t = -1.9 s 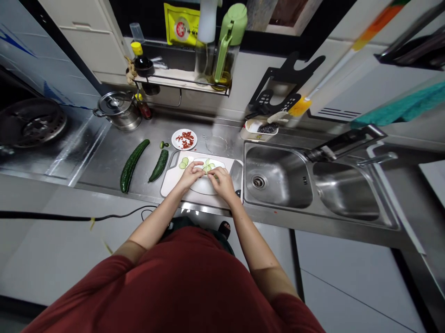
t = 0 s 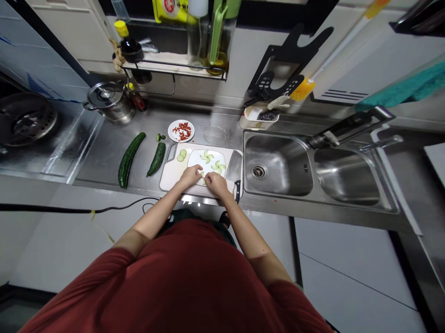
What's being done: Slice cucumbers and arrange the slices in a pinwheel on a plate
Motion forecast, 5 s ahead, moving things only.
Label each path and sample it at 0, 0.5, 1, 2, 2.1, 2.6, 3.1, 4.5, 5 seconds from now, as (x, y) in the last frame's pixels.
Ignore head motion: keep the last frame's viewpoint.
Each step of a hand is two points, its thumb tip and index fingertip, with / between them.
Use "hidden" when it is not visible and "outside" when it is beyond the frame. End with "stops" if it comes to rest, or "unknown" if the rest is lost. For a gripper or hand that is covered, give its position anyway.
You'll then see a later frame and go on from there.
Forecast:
left hand: (201, 177)/(204, 171) (201, 176)/(203, 173) (202, 176)/(204, 173) (202, 175)/(203, 172) (202, 175)/(203, 172) (202, 175)/(203, 172) (201, 175)/(203, 172) (187, 163)/(186, 160) (179, 161)/(176, 157)

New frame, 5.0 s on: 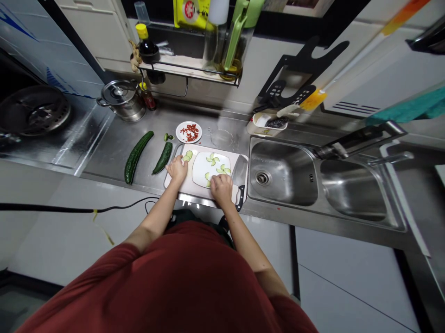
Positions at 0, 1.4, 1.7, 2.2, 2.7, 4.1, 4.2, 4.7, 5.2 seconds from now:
thin cucumber slice: (186, 159) (195, 159) (208, 163) stops
left hand: (185, 161)/(183, 158) (196, 159)/(191, 158) (208, 166)/(203, 162) (212, 168)/(208, 164) (203, 157)/(209, 165) (214, 167)/(211, 155) stops
right hand: (213, 180)/(212, 179) (216, 178)/(214, 176) (216, 168)/(216, 162) (212, 165)/(212, 167) (214, 159)/(213, 162) (215, 165)/(217, 170) stops

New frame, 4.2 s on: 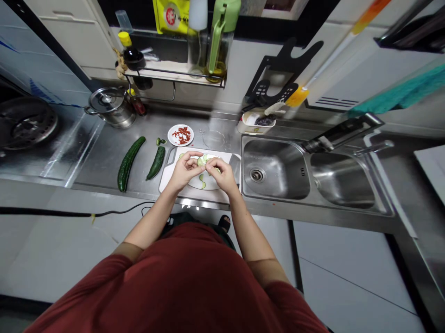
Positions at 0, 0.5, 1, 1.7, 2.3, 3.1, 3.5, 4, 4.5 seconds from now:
thin cucumber slice: (202, 163) (201, 162) (201, 163) (204, 170) (202, 178) stops
left hand: (206, 169)/(202, 156) (206, 167)/(202, 155) (205, 167)/(201, 155) (201, 171)/(200, 168) (200, 179)/(199, 179) stops
right hand: (206, 166)/(209, 172) (206, 165)/(209, 171) (206, 166)/(207, 169) (208, 169)/(209, 170) (205, 178)/(205, 179) (206, 179)/(207, 179) (208, 178)/(209, 177) (208, 179)/(211, 177) (206, 183)/(209, 182)

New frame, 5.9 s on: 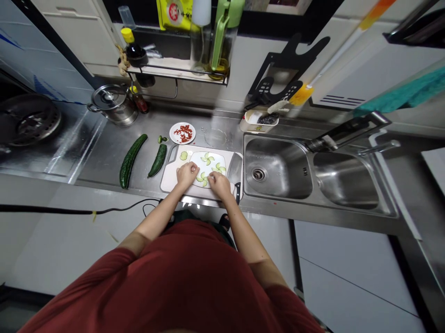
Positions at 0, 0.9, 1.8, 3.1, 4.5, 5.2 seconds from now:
thin cucumber slice: (184, 156) (184, 156) (183, 156) hidden (199, 162) (196, 158)
left hand: (198, 168)/(197, 169) (184, 156)/(181, 153) (181, 157)/(182, 155) unknown
right hand: (210, 177)/(210, 176) (212, 178)/(211, 178) (212, 179)/(211, 179) (208, 174)/(207, 174) (203, 159)/(201, 160) (202, 160)/(200, 162)

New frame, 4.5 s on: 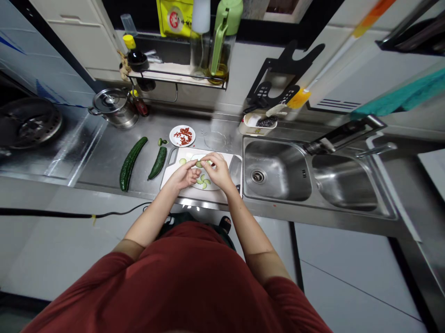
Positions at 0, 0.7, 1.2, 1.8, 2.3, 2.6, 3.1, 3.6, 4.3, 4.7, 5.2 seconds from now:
left hand: (198, 158)/(200, 166) (196, 161)/(195, 153) (195, 162)/(195, 154) (193, 164)/(196, 157) (194, 164)/(198, 159) (195, 164)/(198, 161) (194, 164)/(196, 161) (194, 165)/(196, 161) (193, 164)/(195, 159) (180, 163)/(180, 158) (182, 163)/(181, 160)
right hand: (202, 162)/(200, 162) (201, 163)/(200, 164) (199, 167)/(197, 168) (198, 168)/(197, 170) (199, 166)/(199, 168) (198, 168)/(198, 167) (197, 170)/(196, 168) (197, 170)/(196, 169) (197, 170)/(196, 169) (202, 170)/(200, 168) (212, 176)/(209, 174)

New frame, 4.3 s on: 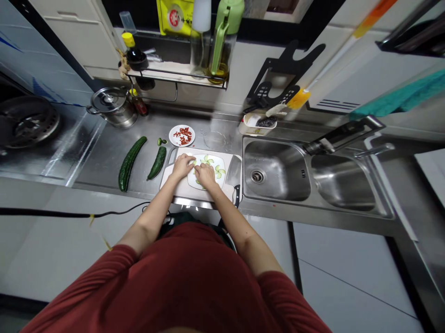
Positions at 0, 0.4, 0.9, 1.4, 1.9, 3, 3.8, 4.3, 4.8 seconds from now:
thin cucumber slice: hidden (183, 161) (183, 161) (183, 160) (197, 162) (198, 169) (196, 164) stops
left hand: (192, 164)/(195, 159) (180, 163)/(180, 158) (182, 163)/(180, 160) (184, 159)/(182, 157) (196, 162)/(193, 156) (198, 165)/(200, 170) (198, 165)/(197, 156) (196, 165)/(193, 159) (193, 169)/(193, 163)
right hand: (197, 170)/(195, 169) (202, 171)/(199, 168) (212, 176)/(209, 174) (212, 177)/(208, 175) (201, 162)/(201, 161) (201, 168)/(198, 169) (199, 166)/(199, 167) stops

